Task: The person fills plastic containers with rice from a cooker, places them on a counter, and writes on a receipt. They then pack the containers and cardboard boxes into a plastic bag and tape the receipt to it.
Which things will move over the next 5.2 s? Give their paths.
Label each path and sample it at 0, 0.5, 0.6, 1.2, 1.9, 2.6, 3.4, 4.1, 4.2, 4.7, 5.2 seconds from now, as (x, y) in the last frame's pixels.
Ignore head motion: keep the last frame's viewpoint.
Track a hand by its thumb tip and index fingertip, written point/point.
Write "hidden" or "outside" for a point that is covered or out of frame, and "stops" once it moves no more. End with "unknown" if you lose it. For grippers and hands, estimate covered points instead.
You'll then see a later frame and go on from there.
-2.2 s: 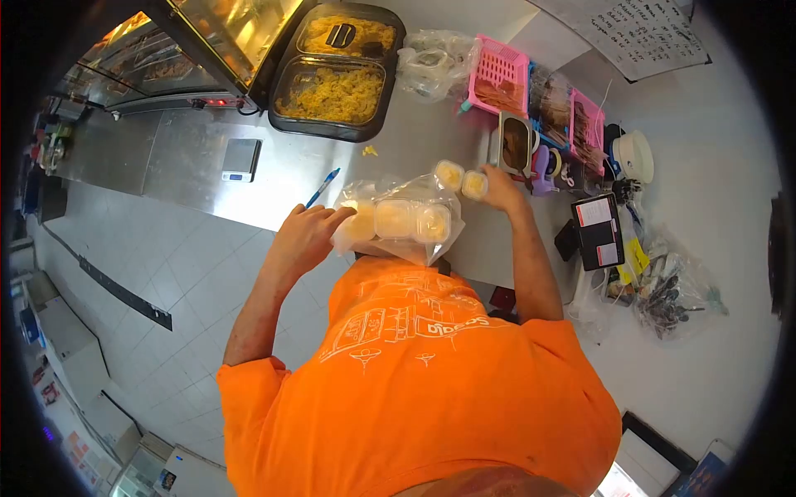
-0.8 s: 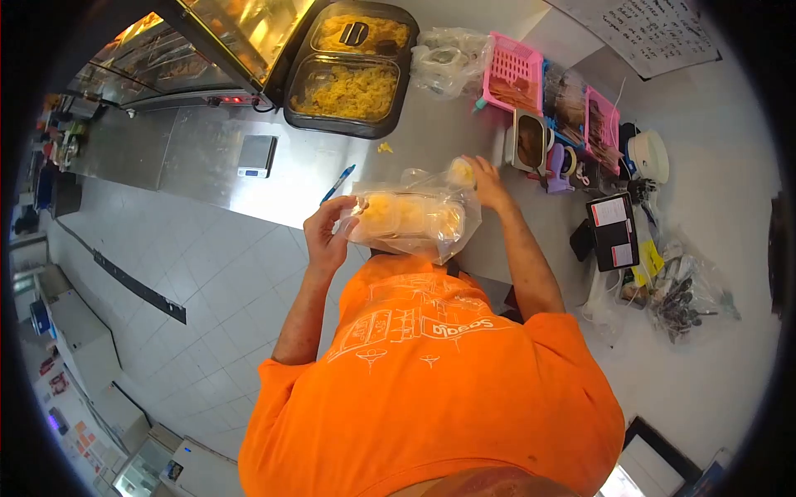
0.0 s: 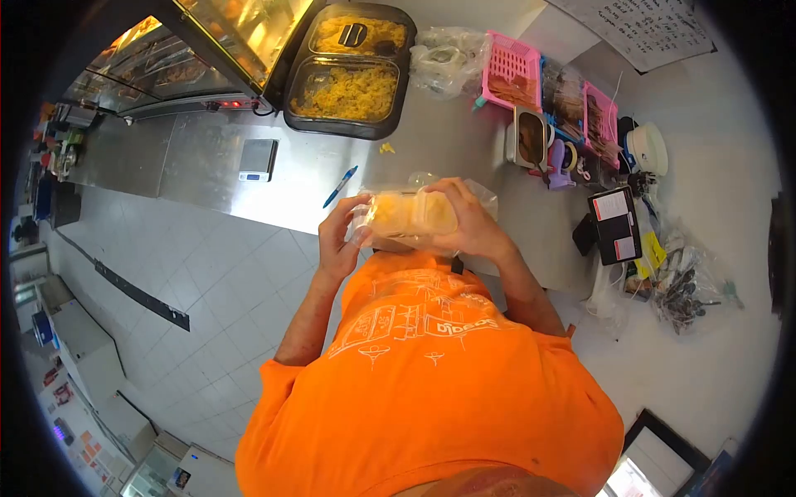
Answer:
clear plastic bag of food containers: (417, 215) (418, 219) (420, 218) (418, 216) (408, 209) (411, 210) (433, 217) (442, 218) (445, 218) (452, 217) (453, 216)
left hand: (371, 226)/(367, 197) (363, 209)/(364, 200) (366, 207)/(365, 200) (391, 216)/(390, 210) (412, 232)/(416, 195) (421, 224)/(427, 219) (454, 214)/(450, 223) (457, 220)/(454, 225) (452, 216)/(450, 222) (454, 214)/(455, 225) (446, 235)/(455, 229)
right hand: (431, 239)/(427, 194) (485, 213)/(500, 197) (483, 213)/(499, 212) (445, 222)/(457, 214) (422, 232)/(443, 212) (429, 248)/(429, 240) (461, 215)/(459, 207) (477, 221)/(482, 210) (481, 215)/(486, 201) (466, 226)/(468, 219) (469, 226)/(467, 220)

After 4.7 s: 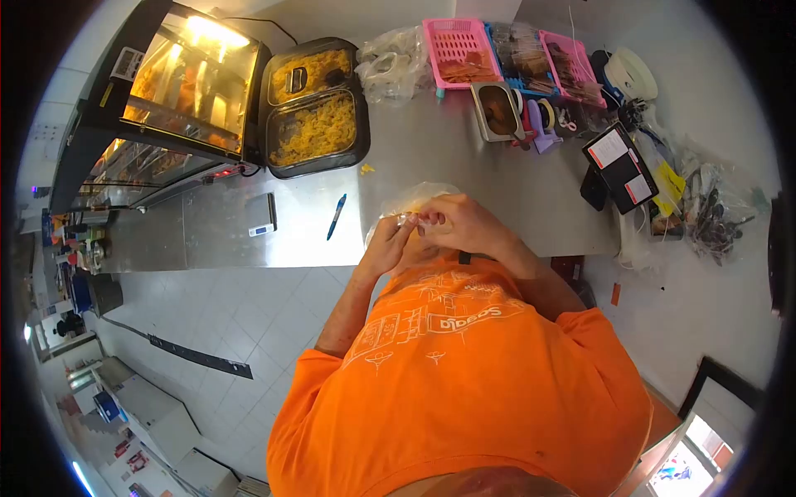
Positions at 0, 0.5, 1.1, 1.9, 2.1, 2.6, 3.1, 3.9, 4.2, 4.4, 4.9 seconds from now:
clear plastic bag of food containers: (414, 221) (417, 219) (413, 229) (405, 224) (409, 224) (409, 228) (420, 230) (490, 213) (534, 192) (534, 182) (530, 177)
left hand: (417, 217)/(426, 226) (418, 238)/(425, 230) (410, 231)/(413, 223) (415, 263)/(423, 254) (414, 251)/(416, 247) (416, 253)/(417, 250) (421, 228)/(417, 205) (485, 209)/(489, 200) (518, 188)/(518, 185) (525, 191)/(527, 185) (519, 185)/(518, 181)
right hand: (426, 226)/(427, 218) (431, 225)/(429, 219) (414, 220)/(412, 220) (414, 194)/(414, 193) (413, 194)/(414, 194) (408, 195)/(414, 195) (421, 233)/(415, 226) (483, 198)/(480, 195) (542, 173)/(537, 168) (578, 112)/(576, 109) (559, 103)/(559, 104)

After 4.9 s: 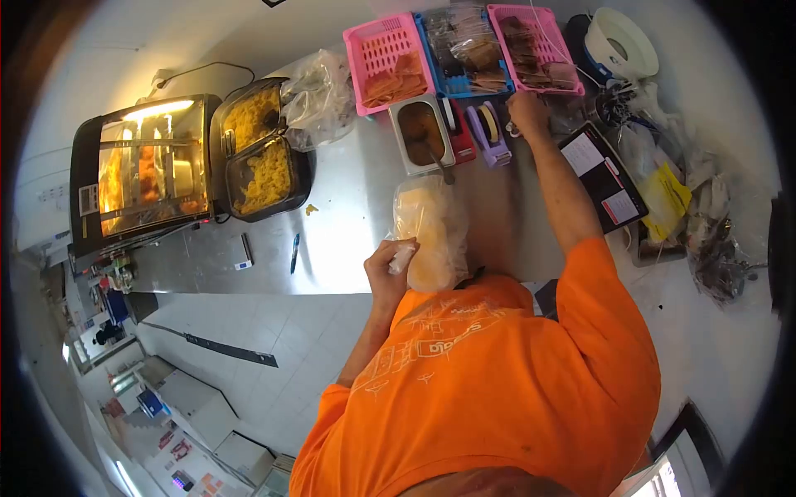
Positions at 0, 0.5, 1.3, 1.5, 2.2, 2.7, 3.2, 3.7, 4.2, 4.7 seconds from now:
thin cable tie: (527, 98) (515, 111) (417, 243) (418, 241) (417, 229) (418, 241) stops
right hand: (510, 102)/(513, 101) (536, 113)/(535, 113) (431, 244)/(426, 235) (430, 241)/(427, 233) (425, 238)/(427, 231) (425, 248)/(424, 248) (422, 236)/(424, 236) (423, 235)/(427, 235) (421, 248)/(422, 247) (423, 235)/(423, 235)

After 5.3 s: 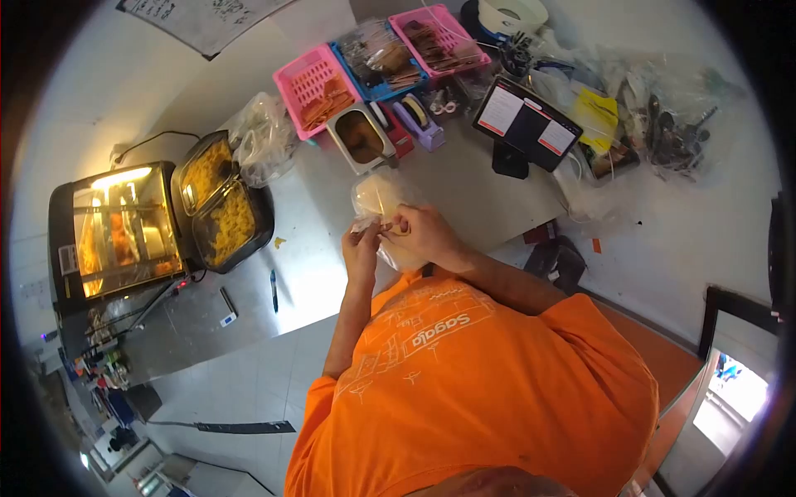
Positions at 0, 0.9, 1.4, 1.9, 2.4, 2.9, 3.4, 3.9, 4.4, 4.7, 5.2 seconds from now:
left hand: (375, 219)/(380, 220) (373, 226)/(382, 228) (371, 230)/(375, 219) (384, 233)/(367, 210) (384, 235)/(359, 213) (387, 234)/(364, 214) (390, 233)/(367, 213) (390, 232)/(366, 214) (380, 238)/(352, 218) (350, 250)/(324, 223) (457, 333)/(441, 332)
right hand: (387, 235)/(398, 225) (390, 200)/(396, 196) (386, 217)/(382, 211) (503, 145)/(510, 127) (503, 156)/(508, 139) (501, 151)/(504, 140) (508, 142)/(513, 125) (509, 137)/(513, 119) (500, 150)/(503, 130) (507, 179)/(516, 162) (525, 363)/(534, 361)

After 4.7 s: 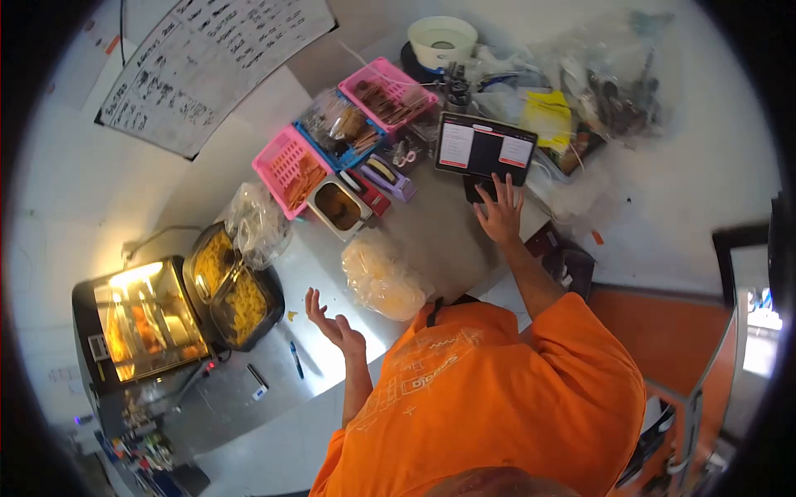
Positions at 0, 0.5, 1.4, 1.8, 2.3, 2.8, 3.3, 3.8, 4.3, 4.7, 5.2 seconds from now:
printed paper receipt: hidden hidden (677, 462) (603, 455) (279, 433) (261, 376) (280, 255) (283, 256) (276, 276) (281, 273) (261, 284)
left hand: (340, 311)/(316, 292) (447, 364)/(437, 366) (590, 478)/(585, 476) (574, 470)/(581, 454) (272, 415)/(277, 405) (252, 367)/(264, 359) (282, 251)/(298, 250) (305, 255)/(320, 253) (289, 279)/(305, 277) (292, 276)/(307, 274) (270, 282)/(284, 272)
right hand: (478, 207)/(480, 189) (544, 375)/(553, 370) (671, 471)/(672, 471) (597, 446)/(601, 437) (388, 401)/(390, 395) (406, 180)/(410, 177) (420, 195)/(421, 194) (286, 225)/(280, 215) (406, 178)/(413, 175) (407, 185)/(406, 186) (394, 226)/(393, 229)

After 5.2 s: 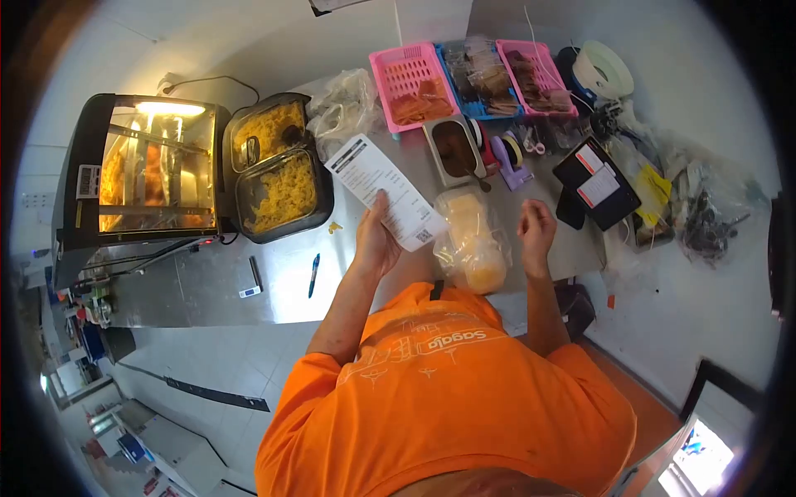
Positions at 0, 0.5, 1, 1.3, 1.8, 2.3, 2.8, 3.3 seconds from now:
clear plastic bag of food containers: (471, 241) (471, 241) (471, 241) (471, 241) (471, 241) (471, 241) (475, 255) (561, 440)
printed paper receipt: (384, 193) (399, 255) (466, 259) (467, 252) (470, 249) (461, 255) (475, 272) outside
left hand: (380, 193)/(398, 189) (376, 212)/(387, 206) (446, 206)/(451, 207) (452, 201)/(455, 197) (451, 199)/(455, 196) (426, 212)/(426, 204) (432, 236)/(456, 237) (524, 405)/(546, 411)
right hand: (523, 207)/(519, 209) (433, 294)/(435, 296) (486, 301)/(485, 305) (484, 295)/(483, 297) (485, 289)/(489, 301) (490, 263)/(504, 233) (499, 282)/(498, 278) outside

